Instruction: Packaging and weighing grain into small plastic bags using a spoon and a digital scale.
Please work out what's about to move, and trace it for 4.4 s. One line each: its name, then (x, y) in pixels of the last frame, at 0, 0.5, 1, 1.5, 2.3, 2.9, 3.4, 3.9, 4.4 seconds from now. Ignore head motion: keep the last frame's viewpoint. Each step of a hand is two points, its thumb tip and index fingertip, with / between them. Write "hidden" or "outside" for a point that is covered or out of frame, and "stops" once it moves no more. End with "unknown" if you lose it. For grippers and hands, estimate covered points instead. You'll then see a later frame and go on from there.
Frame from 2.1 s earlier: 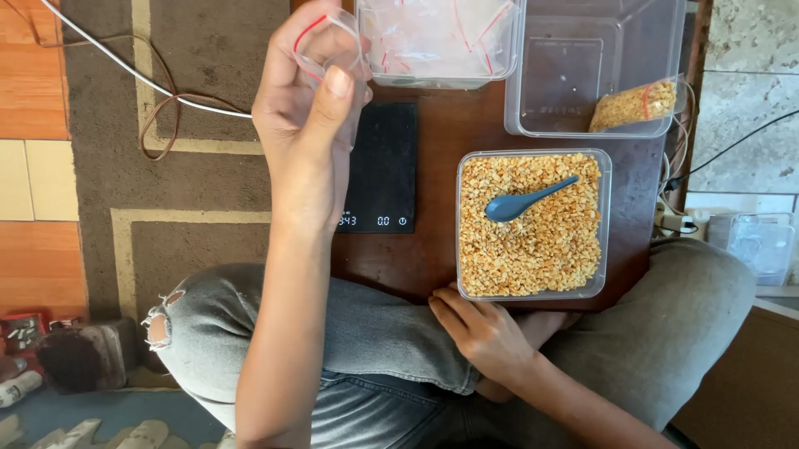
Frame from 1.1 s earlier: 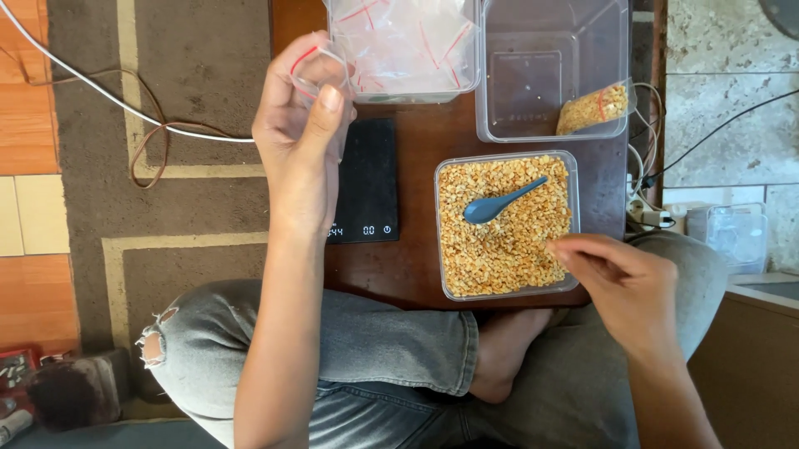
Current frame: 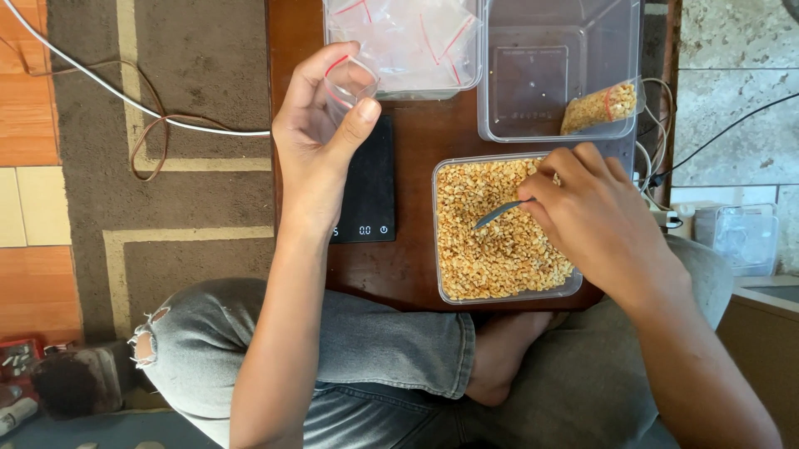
small clear zip bag with red stripe: (346, 97) (353, 93) (371, 94) (405, 112) (421, 121) (467, 165) (437, 129) (441, 131) (446, 150)
blue plastic spoon: (507, 208) (518, 182) (514, 184) (512, 179) (538, 181) (532, 166) (537, 179) (518, 202) (557, 180)
left hand: (375, 102)/(352, 52) (385, 101)/(363, 54) (404, 104)/(382, 54) (441, 135)/(421, 72) (458, 145)/(436, 81) (499, 201)/(494, 130) (473, 161)/(454, 91) (481, 167)/(462, 95) (476, 189)/(471, 122)
right hand: (528, 210)/(532, 201) (548, 175)/(539, 167) (529, 184)/(538, 182) (524, 175)/(522, 173) (557, 158)/(559, 164) (587, 160)/(569, 168) (551, 164)/(548, 171) (530, 185)/(524, 190) (589, 148)/(577, 165)

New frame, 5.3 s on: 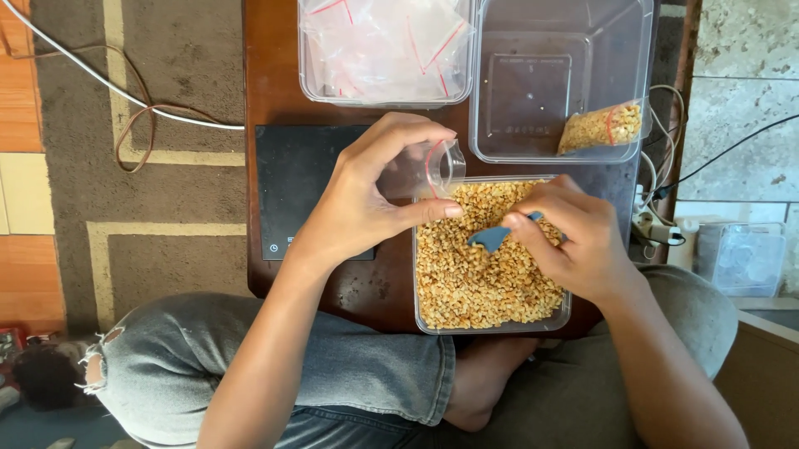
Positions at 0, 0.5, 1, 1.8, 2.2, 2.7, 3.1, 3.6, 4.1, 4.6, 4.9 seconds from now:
small clear zip bag with red stripe: (424, 170) (439, 184) (439, 182) (402, 148) (404, 149) (411, 152) (447, 185) (377, 142) (362, 135) (366, 137) (425, 163)
blue plastic spoon: (503, 232) (549, 208) (540, 193) (534, 202) (520, 226) (525, 228) (562, 187) (532, 192) (498, 226) (526, 224) (563, 181)
left hand: (461, 213)/(454, 142) (465, 226)/(465, 154) (467, 221)/(464, 153) (412, 194)/(418, 108) (419, 201)/(419, 109) (438, 197)/(423, 113) (478, 228)/(469, 154) (389, 158)/(385, 90) (360, 145)/(360, 74) (364, 158)/(367, 79) (464, 206)/(435, 127)
right hand: (508, 219)/(508, 222) (589, 172)/(568, 186) (591, 220)/(569, 206) (566, 178)/(550, 185) (543, 195)/(532, 209) (548, 196)/(534, 206) (622, 179)/(591, 177) (559, 183)/(547, 194) (513, 214)/(502, 219) (559, 191)/(544, 203) (619, 170)/(596, 171)

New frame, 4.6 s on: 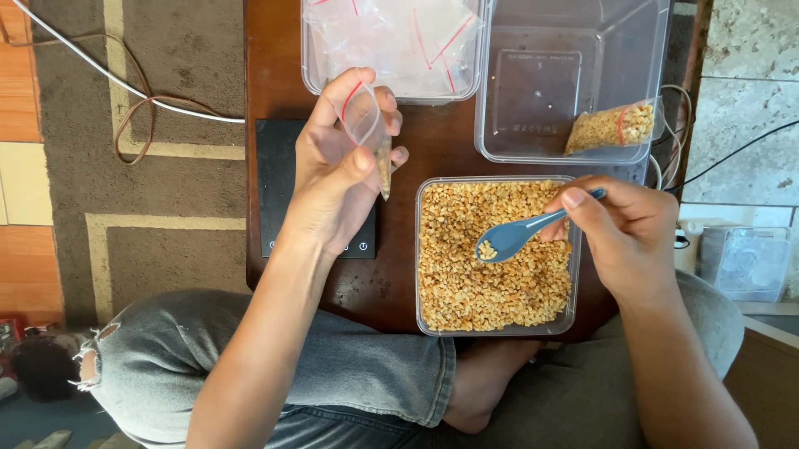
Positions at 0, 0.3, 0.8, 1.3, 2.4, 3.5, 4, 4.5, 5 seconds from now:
small clear zip bag with red stripe: (370, 135) (429, 162) (423, 158) (382, 137) (432, 166) (439, 172) (458, 196) (425, 159) (427, 160)
blue plastic spoon: (531, 226) (571, 182) (556, 181) (512, 224) (563, 186) (548, 224) (533, 200) (504, 230) (523, 217)
left hand: (367, 156)/(371, 74) (469, 207)/(440, 125) (460, 201)/(436, 118) (394, 161)/(395, 87) (472, 221)/(455, 127) (480, 219)/(463, 145) (493, 245)/(484, 171) (469, 201)/(446, 125) (472, 201)/(449, 134)
right hand: (566, 193)/(550, 205) (629, 173)/(605, 173) (618, 199)/(592, 182) (535, 210)/(521, 212) (621, 192)/(600, 188) (583, 186)/(566, 202) (593, 236)/(561, 222) (522, 225)/(518, 233) (547, 205)/(534, 212)

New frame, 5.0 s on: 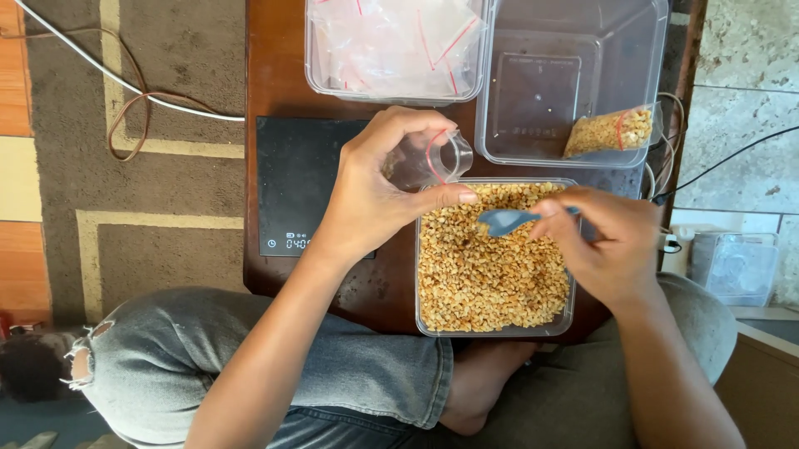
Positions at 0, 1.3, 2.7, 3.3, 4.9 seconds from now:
small clear zip bag with red stripe: (429, 158) (394, 132) (376, 127) (378, 126) (386, 122)
small zip bag full of grain: (609, 132) (609, 132) (550, 52) (514, 34) (519, 35)
left hand: (473, 200)/(452, 133) (444, 164)/(402, 93) (439, 158)/(383, 81) (442, 161)/(385, 80) (446, 155)/(395, 74)
right hand: (546, 206)/(533, 213) (615, 193)/(632, 171) (563, 66)/(564, 3) (520, 48)/outside outside

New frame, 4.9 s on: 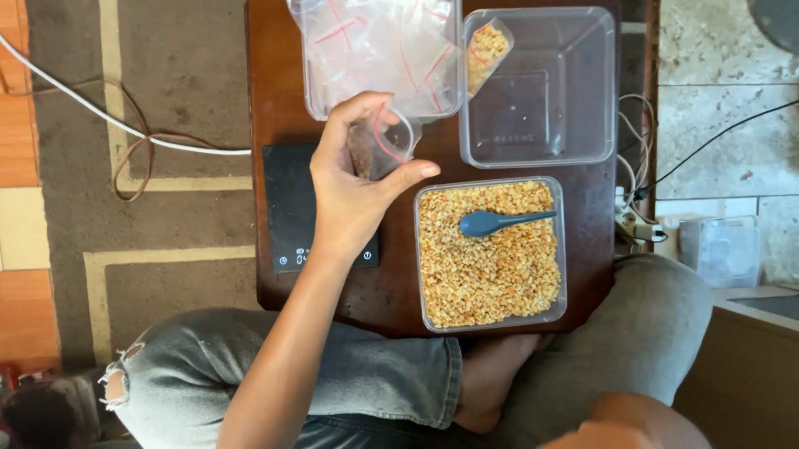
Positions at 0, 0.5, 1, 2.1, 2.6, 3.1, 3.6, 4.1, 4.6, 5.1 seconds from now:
small clear zip bag with red stripe: (381, 141) (382, 146) (375, 142) (370, 141) (374, 142) (381, 143) (412, 157) (445, 184) (427, 167) (438, 177)
blue plastic spoon: (501, 221) (501, 221) (501, 221) (508, 210) (488, 210) (493, 232) (525, 211) (494, 197) (498, 230) (531, 217)
left hand: (435, 165)/(385, 100) (430, 167)/(380, 105) (427, 165)/(369, 96) (414, 156)/(365, 97) (419, 160)/(372, 99) (426, 167)/(382, 102) (452, 187)/(427, 116) (475, 219)/(468, 155) (462, 193)/(446, 138) (470, 210)/(460, 152)

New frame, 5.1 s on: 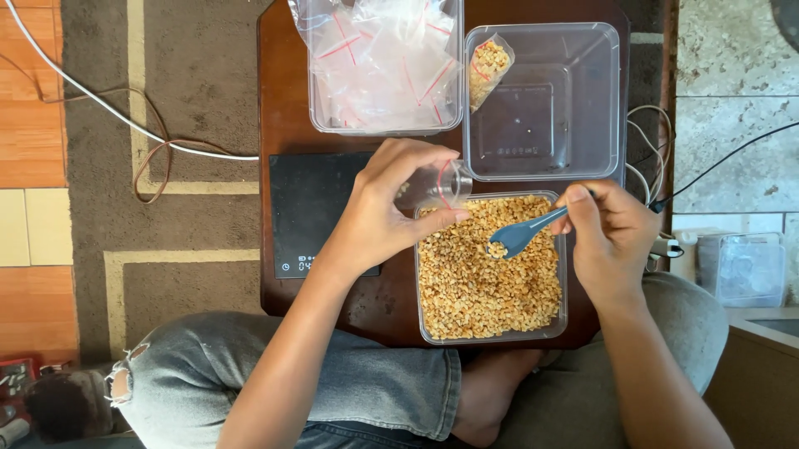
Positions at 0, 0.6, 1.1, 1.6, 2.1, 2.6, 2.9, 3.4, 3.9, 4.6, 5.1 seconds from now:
small clear zip bag with red stripe: (434, 186) (436, 187) (429, 180) (442, 191) (449, 200) (383, 152) (407, 160) (429, 181) (451, 204) (434, 186) (423, 177)
blue plastic spoon: (532, 227) (532, 197) (508, 237) (532, 200) (507, 202) (486, 206) (482, 232) (528, 222) (554, 203) (521, 212) (494, 245)
left hand: (466, 219)/(456, 161) (469, 220)/(458, 162) (463, 212)/(450, 154) (470, 229)/(463, 169) (477, 233)/(472, 171) (391, 172)/(398, 117) (432, 181)/(415, 120) (469, 212)/(453, 143) (481, 235)/(477, 175) (468, 218)/(460, 156) (449, 203)/(439, 145)
right hand: (574, 188)/(558, 199) (583, 208)/(568, 204) (541, 211)/(530, 216) (597, 203)/(570, 212) (562, 202)/(552, 207) (500, 183)/(485, 190) (485, 218)/(469, 219) (545, 185)/(534, 181) (589, 167)/(577, 162) (539, 193)/(529, 187) (497, 221)/(484, 216)

